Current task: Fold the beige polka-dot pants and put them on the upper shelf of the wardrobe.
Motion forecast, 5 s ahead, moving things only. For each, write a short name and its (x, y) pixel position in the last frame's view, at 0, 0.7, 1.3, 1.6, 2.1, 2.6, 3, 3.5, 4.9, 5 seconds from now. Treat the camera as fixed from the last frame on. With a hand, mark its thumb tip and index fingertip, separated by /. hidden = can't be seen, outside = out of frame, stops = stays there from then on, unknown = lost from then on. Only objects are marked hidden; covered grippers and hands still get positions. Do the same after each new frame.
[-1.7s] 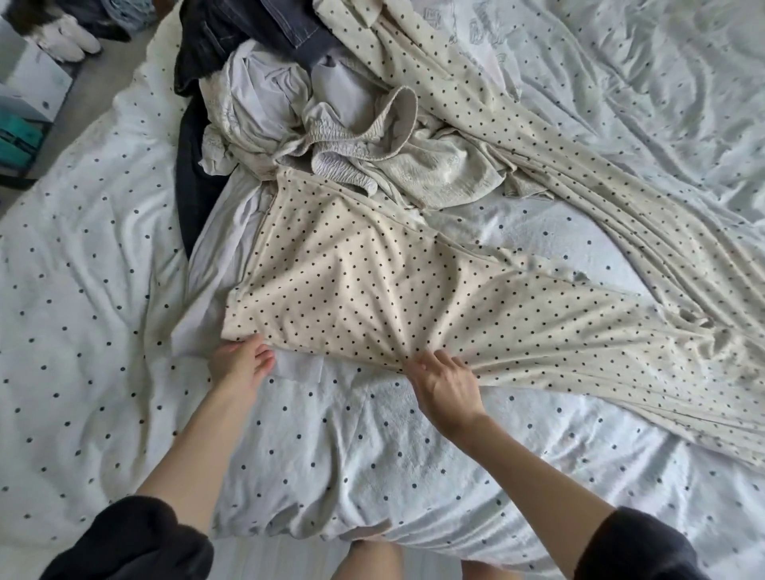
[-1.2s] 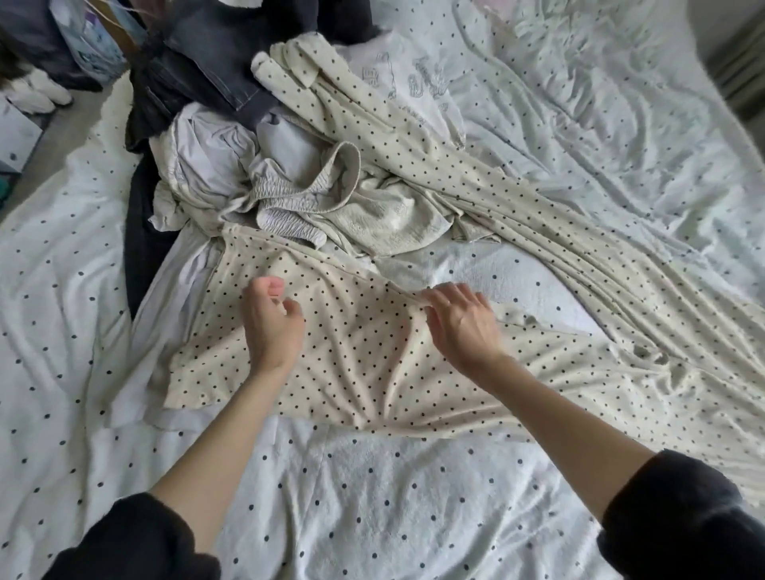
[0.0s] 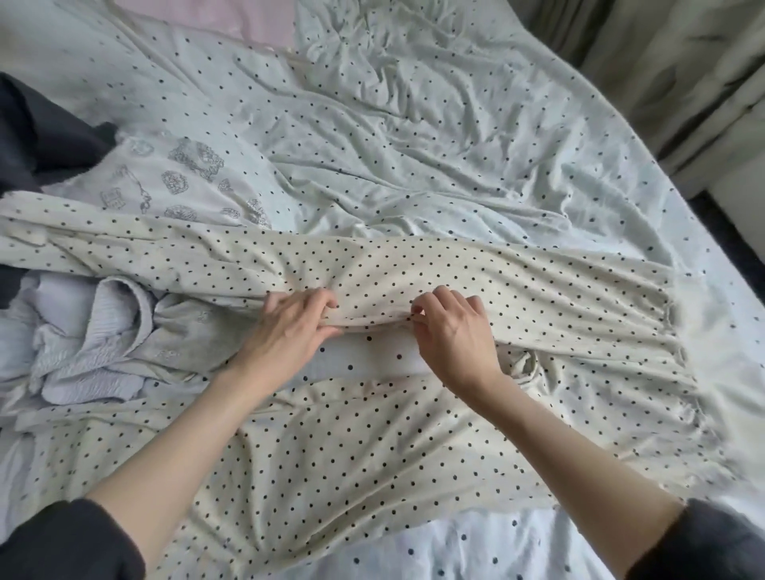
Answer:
beige polka-dot pants: (371, 293) (345, 334) (384, 317) (377, 300) (406, 302) (343, 365) (283, 360) (289, 330) (332, 318) (332, 318)
left hand: (331, 335)/(330, 308) (301, 358)/(313, 332) (195, 314)/(202, 295) (147, 299)/(157, 273) (41, 331)/(49, 305) (63, 407)/(81, 381) (23, 351)/(11, 340) (11, 341)/(12, 343) outside outside
right hand: (425, 317)/(419, 317) (374, 264)/(380, 263) (256, 354)/(254, 327) (240, 307)/(253, 308) (286, 309)/(279, 309) (161, 331)/(175, 297) (80, 276)/(44, 271) (26, 237)/(31, 240) outside outside

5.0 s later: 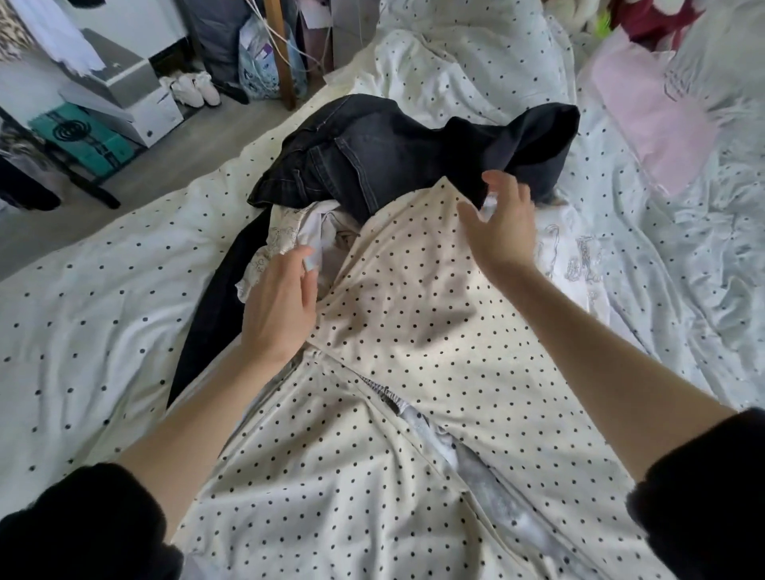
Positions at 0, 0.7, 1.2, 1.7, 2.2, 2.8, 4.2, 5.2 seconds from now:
beige polka-dot pants: (478, 425) (478, 425) (478, 425) (481, 460) (511, 414) (487, 441) (541, 417) (503, 419)
left hand: (311, 269)/(307, 250) (344, 537)/(367, 485) outside outside outside outside/(755, 538) (332, 509)/(345, 492) (448, 196)/(436, 189)
right hand: (463, 205)/(482, 177) outside outside outside outside outside (457, 576)/(464, 534) (499, 272)/(508, 256)

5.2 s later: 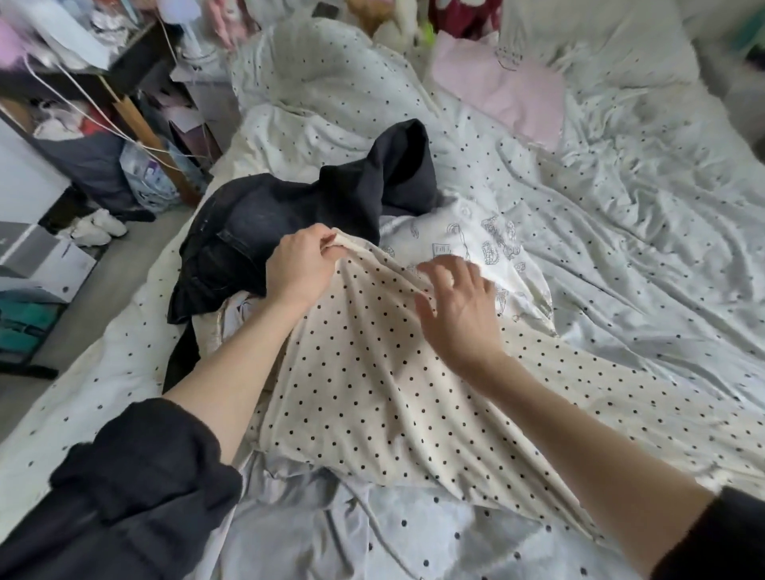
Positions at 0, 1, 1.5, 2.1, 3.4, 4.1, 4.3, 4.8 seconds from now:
beige polka-dot pants: (514, 407) (491, 388) (631, 447) (618, 453) outside (739, 505) outside outside
left hand: (343, 240)/(331, 238) (313, 337)/(294, 341) (481, 351)/(490, 309) (422, 453)/(437, 415) (696, 433)/(688, 397) (558, 461)/(557, 449) (585, 544)/(585, 514) outside
right hand: (418, 290)/(422, 271) (353, 349)/(352, 324) (541, 369)/(516, 363) (477, 390)/(469, 371) (743, 471)/(679, 453) (664, 531)/(635, 492) outside/(666, 552) outside

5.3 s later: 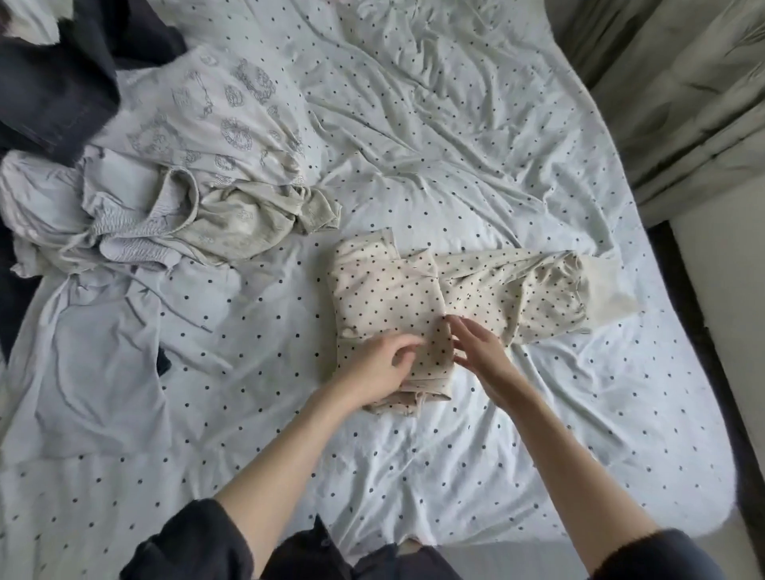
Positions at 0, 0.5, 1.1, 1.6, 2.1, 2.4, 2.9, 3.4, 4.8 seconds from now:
beige polka-dot pants: (442, 311) (434, 313) (451, 305) (509, 309) (490, 306) (420, 296) (495, 332) (488, 331) (433, 353)
left hand: (412, 352)/(427, 338) (365, 344)/(358, 339) (405, 306)/(400, 283) (465, 288)/(460, 282) (467, 306)/(457, 297) (417, 277)/(410, 259) (495, 326)/(487, 316) (481, 312)/(469, 307) (414, 338)/(405, 332)
right hand: (449, 318)/(437, 320) (441, 310)/(436, 312) (447, 295)/(433, 293) (572, 291)/(561, 285) (505, 319)/(510, 295) (445, 318)/(437, 300) (556, 328)/(542, 330) (536, 337)/(531, 342) (477, 349)/(485, 348)

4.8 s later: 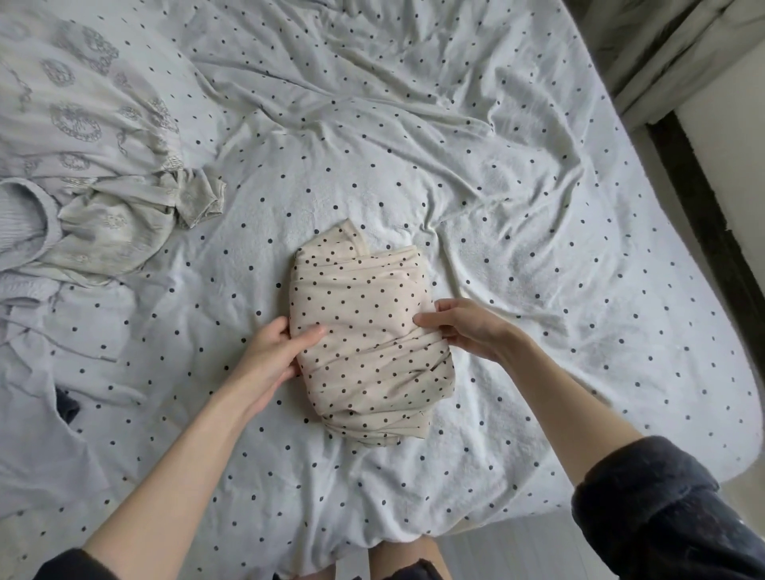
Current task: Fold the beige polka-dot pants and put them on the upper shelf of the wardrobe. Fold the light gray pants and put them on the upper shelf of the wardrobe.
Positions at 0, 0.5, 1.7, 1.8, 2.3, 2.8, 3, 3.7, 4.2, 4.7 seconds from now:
beige polka-dot pants: (371, 335) (411, 376) hidden hidden hidden hidden hidden hidden hidden hidden
left hand: (327, 328)/(321, 321) (356, 374)/(356, 357) unknown
right hand: (411, 324)/(422, 322) (481, 403)/(494, 412) unknown

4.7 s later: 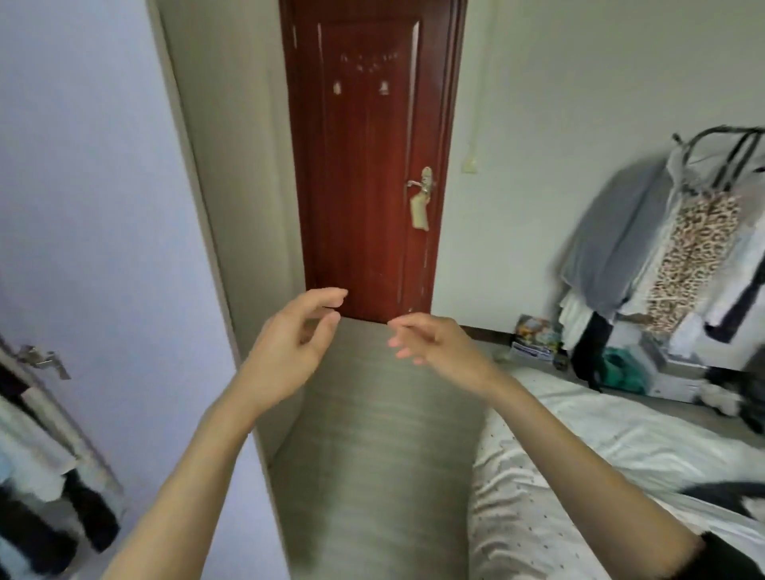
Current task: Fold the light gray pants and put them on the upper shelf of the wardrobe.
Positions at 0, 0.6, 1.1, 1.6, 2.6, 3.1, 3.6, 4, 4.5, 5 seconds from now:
left hand: (336, 314)/(352, 295) (673, 350)/(693, 344) (746, 441)/(761, 451) outside outside outside unknown
right hand: (398, 331)/(387, 329) (750, 387)/(733, 386) outside outside outside unknown

